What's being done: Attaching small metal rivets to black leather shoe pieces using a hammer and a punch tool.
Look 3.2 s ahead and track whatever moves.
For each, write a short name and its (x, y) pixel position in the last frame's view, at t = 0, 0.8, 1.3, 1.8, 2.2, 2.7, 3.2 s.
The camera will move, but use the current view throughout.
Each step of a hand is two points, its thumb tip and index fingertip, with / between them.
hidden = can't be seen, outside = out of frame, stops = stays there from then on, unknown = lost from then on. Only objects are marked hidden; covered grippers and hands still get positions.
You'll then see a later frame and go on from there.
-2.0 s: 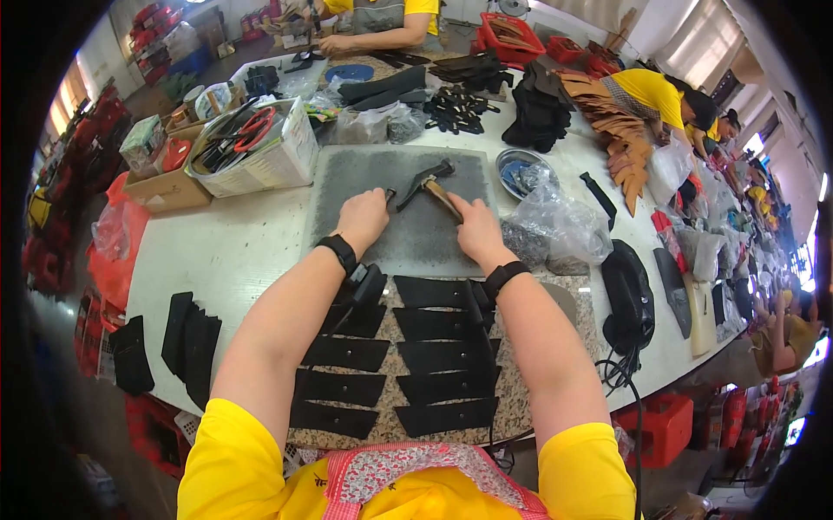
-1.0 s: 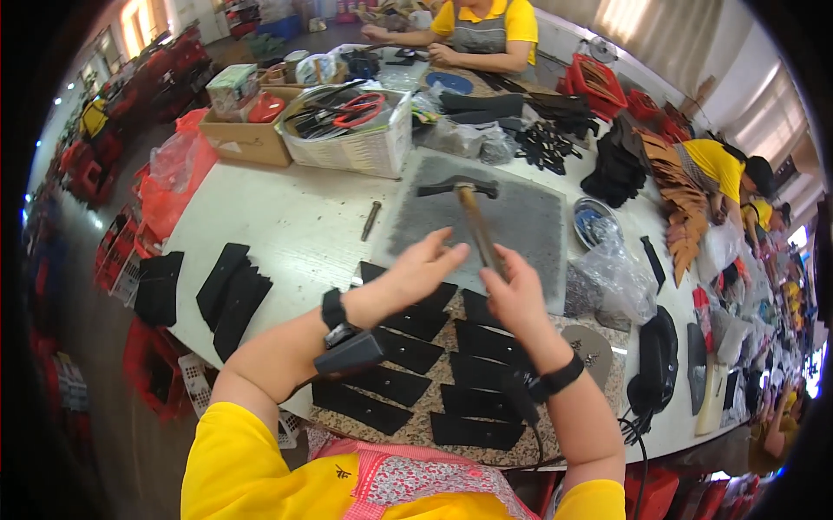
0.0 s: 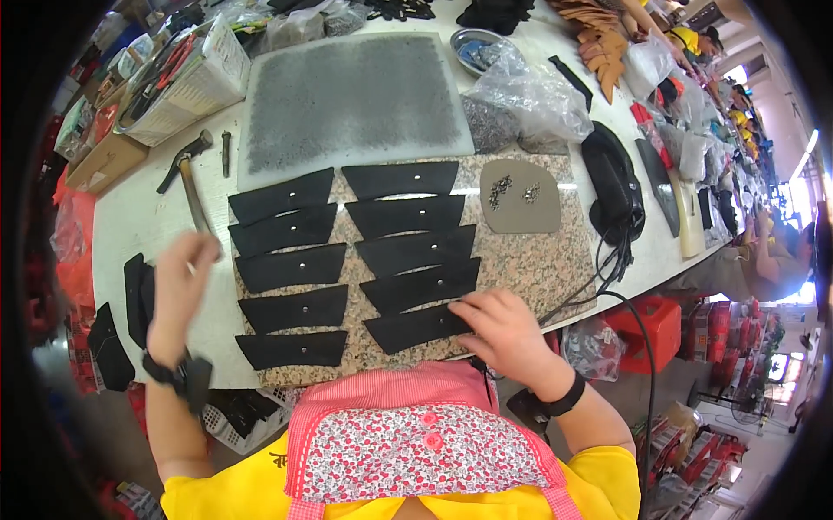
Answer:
stack of black leather pieces: (293, 350) (291, 317) (300, 301) (284, 257) (285, 252) (287, 228) (384, 292)
stack of black leather pieces: (419, 328) (415, 294) (416, 273) (408, 233) (406, 232) (393, 193) (406, 288)
left hand: (215, 257)/(213, 246) (290, 339)/(289, 298) (294, 325)/(298, 281) (281, 282)/(284, 239) (286, 286)/(283, 233) (285, 258)/(278, 209) (342, 329)/(340, 288)
right hand: (467, 340)/(459, 308) (461, 311)/(451, 265) (457, 295)/(451, 256) (453, 252)/(432, 204) (447, 256)/(433, 214) (428, 218)/(418, 174) (432, 312)/(418, 262)

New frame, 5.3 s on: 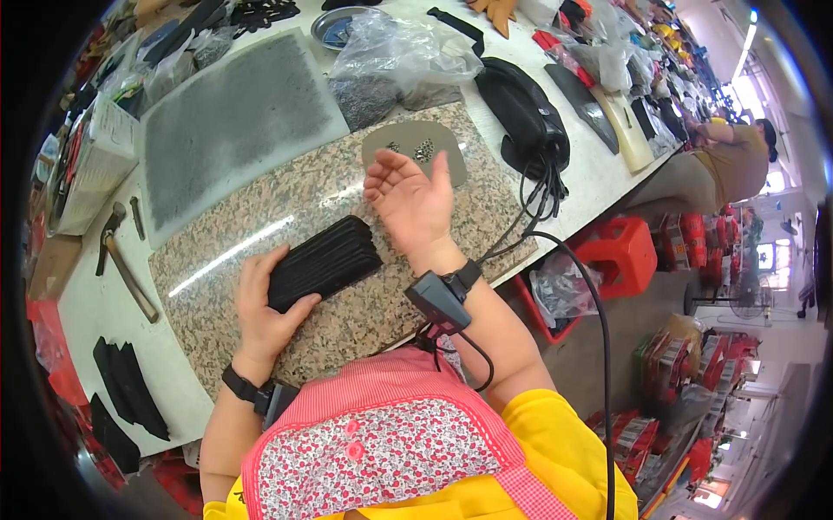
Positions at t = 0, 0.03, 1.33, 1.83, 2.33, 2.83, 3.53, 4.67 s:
right hand: (444, 151)/(378, 156) (449, 152)/(384, 155) (616, 142)/(649, 158) (564, 123)/(543, 73) (552, 140)/(538, 107) (322, 182)/(332, 180) (468, 135)/(418, 126) (323, 279)/(294, 317)

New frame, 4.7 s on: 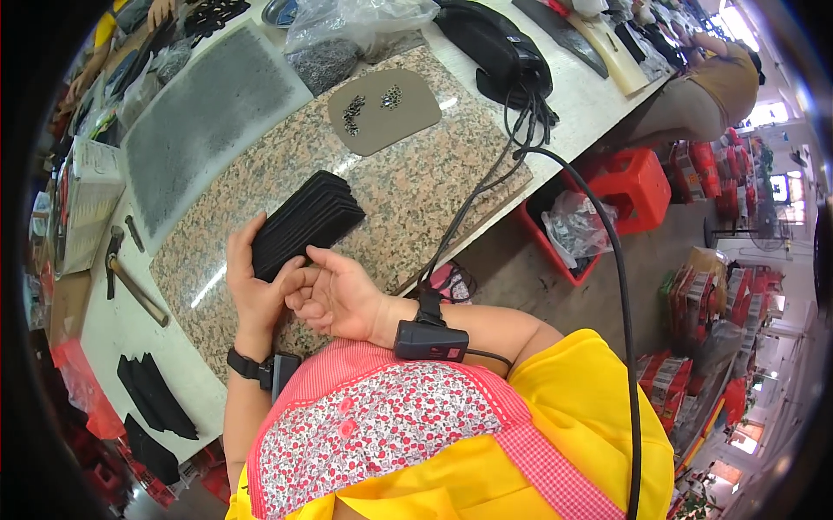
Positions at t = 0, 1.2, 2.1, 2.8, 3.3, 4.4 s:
stack of black leather pieces: (307, 224) (304, 221) (297, 236) (299, 210) (333, 165) (282, 256)
pile of black leather pieces: (164, 395) (164, 395) (159, 373) (169, 366) (252, 288) hidden
left hand: (297, 258)/(264, 216) (297, 254)/(262, 213) (182, 385)/(161, 396) (156, 371)/(174, 345) (229, 291)/(248, 270) (306, 307)/(222, 240)
right hand: (313, 244)/(286, 286) (307, 242)/(292, 286) (331, 244)/(294, 196) (310, 214)/(311, 201) (351, 179)/(340, 150) (298, 213)/(296, 152)

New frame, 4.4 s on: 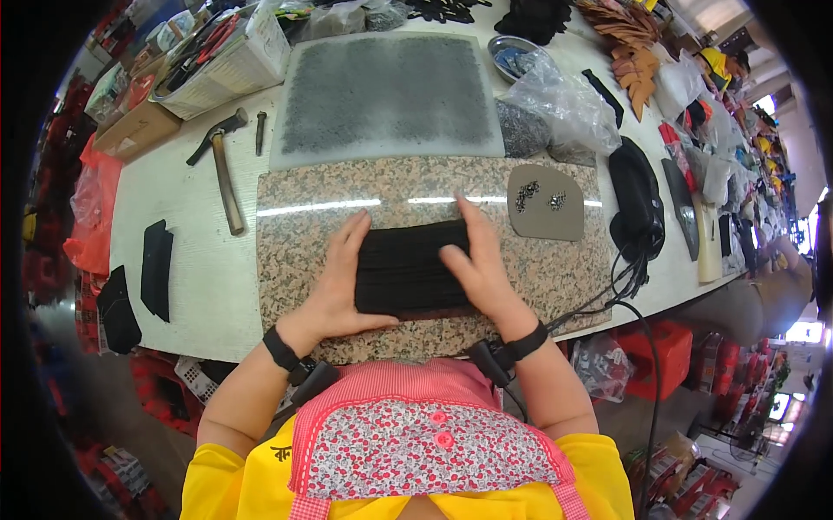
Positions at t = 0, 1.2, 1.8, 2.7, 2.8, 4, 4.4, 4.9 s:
stack of black leather pieces: (411, 268) (392, 265) (395, 274) (394, 283) (393, 285) (413, 258) (413, 254) (424, 251)
thin stack of black leather pieces: (156, 269) (182, 279) (198, 282) hidden hidden hidden hidden hidden
left hand: (395, 318)/(369, 217) (175, 283)/(174, 286) (201, 286)/(181, 287) (383, 361)/(361, 240) (386, 352)/(357, 241) (384, 327)/(355, 209) (384, 329)/(361, 198) (397, 317)/(407, 197)
right hand: (452, 247)/(473, 194) (430, 300)/(409, 221) (430, 307)/(416, 233) (421, 326)/(387, 243) (422, 321)/(406, 228) (447, 313)/(431, 219) (441, 306)/(437, 211) (440, 307)/(438, 212)

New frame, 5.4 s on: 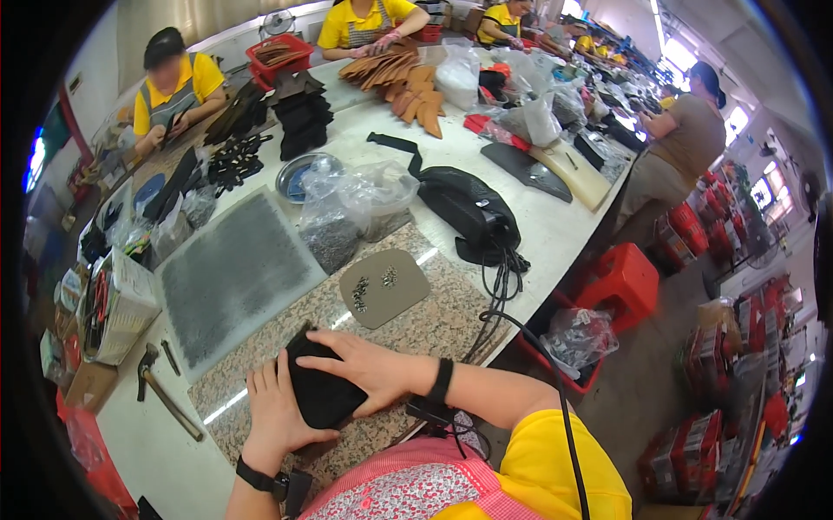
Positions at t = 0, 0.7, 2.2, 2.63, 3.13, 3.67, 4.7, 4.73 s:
stack of black leather pieces: (323, 380) (313, 380) (313, 388) (309, 388) (305, 388) (296, 386) (300, 428) (300, 429)
plastic bag of rubber bands: (534, 122) (534, 122) (497, 158) (502, 159) (506, 163) (516, 165) stops
left hand: (334, 435)/(278, 353) (323, 436)/(262, 355) (326, 440)/(267, 363) (324, 439)/(266, 359) (317, 439)/(265, 357) (305, 445)/(256, 356) unknown
right hand: (361, 417)/(309, 359) (574, 228)/(573, 214) (513, 167)/(509, 166) (505, 161)/(505, 160) (504, 156)/(509, 153) (527, 153)/(525, 152) (391, 385)/(392, 382) (383, 384)/(386, 382)

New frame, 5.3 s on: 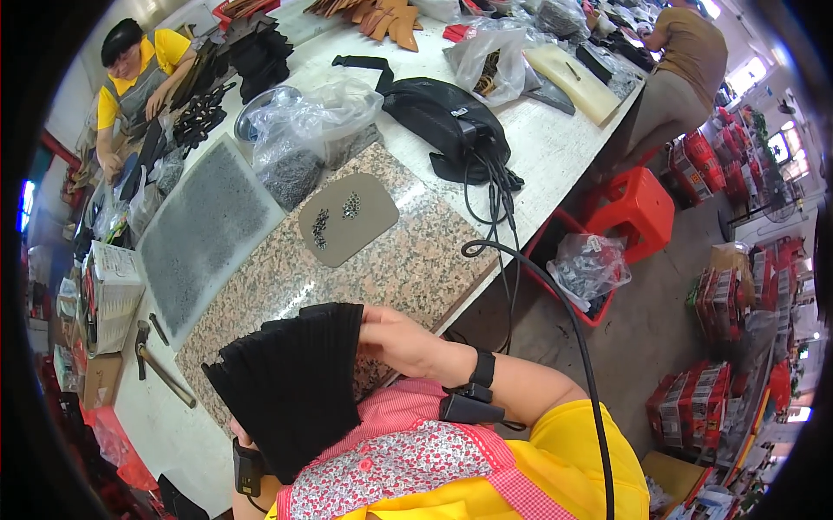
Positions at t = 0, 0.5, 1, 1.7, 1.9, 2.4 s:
stack of black leather pieces: (289, 386) (311, 387) (285, 379) (276, 367) (272, 356) (267, 322)
thin rubber band: hidden hidden (340, 285) (338, 315) (323, 287) (258, 367)
left hand: (235, 455)/(221, 391) (240, 462)/(229, 402) (259, 413)/(259, 350) (274, 416)/(277, 354) (277, 418)/(280, 355) (299, 378)/(230, 288)
right hand: (343, 327)/(323, 319) (316, 300)/(323, 314) (367, 270)/(342, 266) (360, 276)/(311, 312) (392, 246)/(323, 267) (369, 465)/(300, 419)

